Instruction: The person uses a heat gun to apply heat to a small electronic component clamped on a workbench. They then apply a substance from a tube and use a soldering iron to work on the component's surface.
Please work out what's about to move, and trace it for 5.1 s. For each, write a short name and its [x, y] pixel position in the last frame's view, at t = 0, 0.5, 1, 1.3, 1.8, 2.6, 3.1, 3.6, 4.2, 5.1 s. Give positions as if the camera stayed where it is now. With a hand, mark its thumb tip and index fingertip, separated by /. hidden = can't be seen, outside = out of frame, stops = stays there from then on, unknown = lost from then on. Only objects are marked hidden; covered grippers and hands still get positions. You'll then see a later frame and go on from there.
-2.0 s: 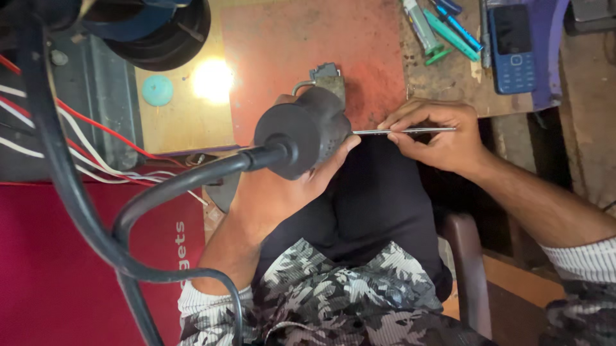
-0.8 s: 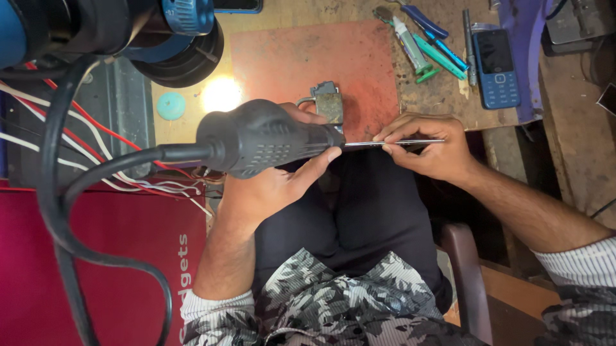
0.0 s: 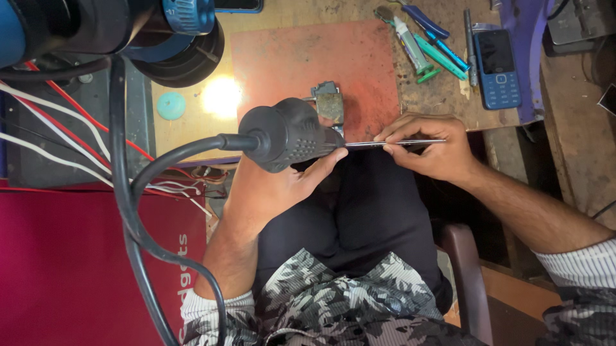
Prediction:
black hot air gun: [289, 136] [290, 136] [290, 137] [287, 140] [298, 144] [298, 143] [298, 143] [254, 153] [230, 168] [235, 165]
left hand: [343, 157]/[325, 127] [344, 157]/[329, 135] [345, 158]/[328, 134] [342, 158]/[325, 130] [345, 157]/[329, 130] [347, 158]/[328, 131] [346, 159]/[329, 130] [330, 148]/[312, 126] [323, 148]/[277, 115] [324, 149]/[283, 113]

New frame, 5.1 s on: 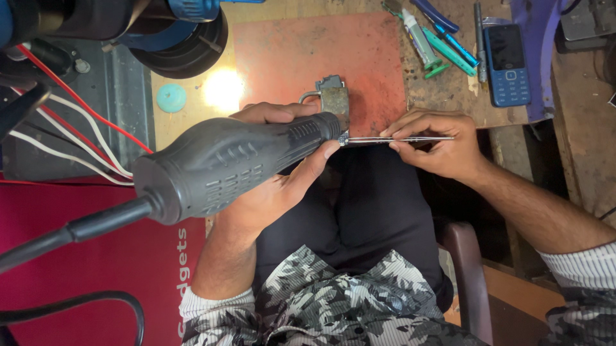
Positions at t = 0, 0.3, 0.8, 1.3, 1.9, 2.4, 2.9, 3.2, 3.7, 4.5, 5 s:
black hot air gun: [241, 160] [240, 159] [242, 158] [241, 160] [241, 160] [241, 160] [239, 162] [239, 161] [241, 160] [241, 161] [223, 166]
metal tweezers: [401, 139] [401, 139] [400, 140] [400, 140] [398, 139] [398, 139] [401, 139] [399, 139] [399, 139] [399, 138] [448, 105]
left hand: [330, 146]/[289, 108] [330, 145]/[292, 111] [331, 148]/[292, 112] [330, 148]/[290, 112] [329, 149]/[291, 112] [330, 148]/[292, 114] [331, 148]/[301, 117] [331, 147]/[292, 111] [329, 148]/[291, 112] [330, 149]/[302, 120] [321, 144]/[274, 114]
right hand: [395, 146]/[397, 139] [396, 146]/[398, 139] [394, 147]/[396, 139] [395, 146]/[398, 140] [392, 145]/[394, 139] [392, 145]/[393, 138] [395, 146]/[399, 137] [394, 149]/[396, 139] [394, 147]/[395, 138] [393, 145]/[395, 139] [434, 100]/[433, 98]

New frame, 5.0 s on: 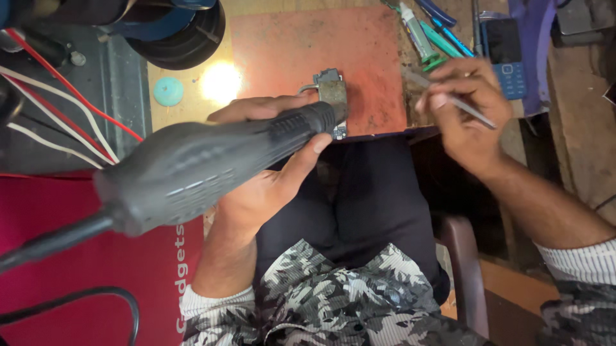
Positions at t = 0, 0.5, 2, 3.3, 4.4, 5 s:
black hot air gun: [221, 159] [293, 143] [476, 119] [312, 192] [304, 186] [306, 185]
metal tweezers: [450, 99] [412, 154] hidden hidden [396, 59] [396, 59]
left hand: [322, 137]/[274, 105] [336, 149]/[284, 125] [239, 206]/[210, 196] [328, 186]/[321, 188] [321, 179]/[314, 180] [322, 178]/[315, 179]
right hand: [436, 93]/[435, 92] [399, 137]/[388, 142] [481, 112]/[500, 108] [390, 70]/[391, 64] [333, 110]/[325, 80] [336, 118]/[326, 91]

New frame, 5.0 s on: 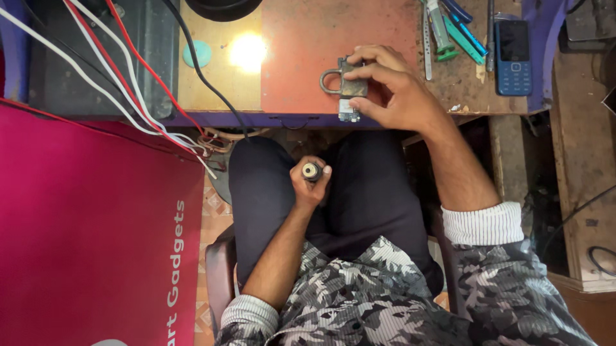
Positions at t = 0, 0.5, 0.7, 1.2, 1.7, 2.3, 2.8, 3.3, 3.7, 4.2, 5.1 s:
black hot air gun: [312, 172] [321, 169] [325, 164] [338, 151] stops
flux paste syringe with green plunger: [439, 29] [439, 29] [433, 41] [415, 109] [366, 125] [373, 122] [378, 120] [382, 117] [385, 117] stops
left hand: [328, 166]/[322, 167] [334, 165]/[326, 164] [336, 162]/[328, 158] [347, 153]/[338, 143] stops
right hand: [354, 105]/[348, 77] [453, 62]/[464, 45] [444, 54]/[454, 40] [496, 64]/[474, 81] [435, 77]/[429, 95] stops

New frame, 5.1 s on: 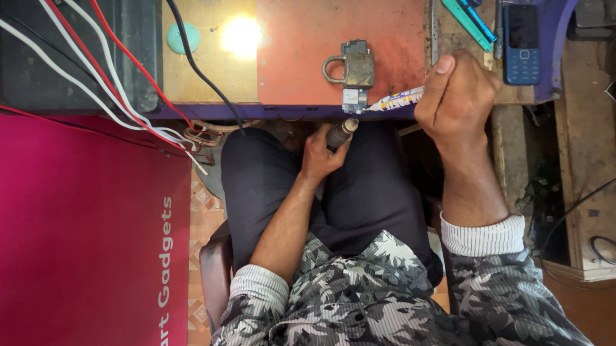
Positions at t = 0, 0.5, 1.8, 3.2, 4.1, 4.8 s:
metal tweezers: [434, 31] [434, 31] [466, 34] [407, 117] stops
flux paste syringe with green plunger: [404, 98] [428, 96] [486, 14] stops
left hand: [349, 136]/[339, 128] [349, 135]/[339, 129] [349, 138]/[342, 128] [346, 132]/[333, 116] stops
right hand: [446, 56]/[443, 73] [489, 59]/[477, 77] [465, 40]/[474, 33] [390, 119]/[398, 110] stops

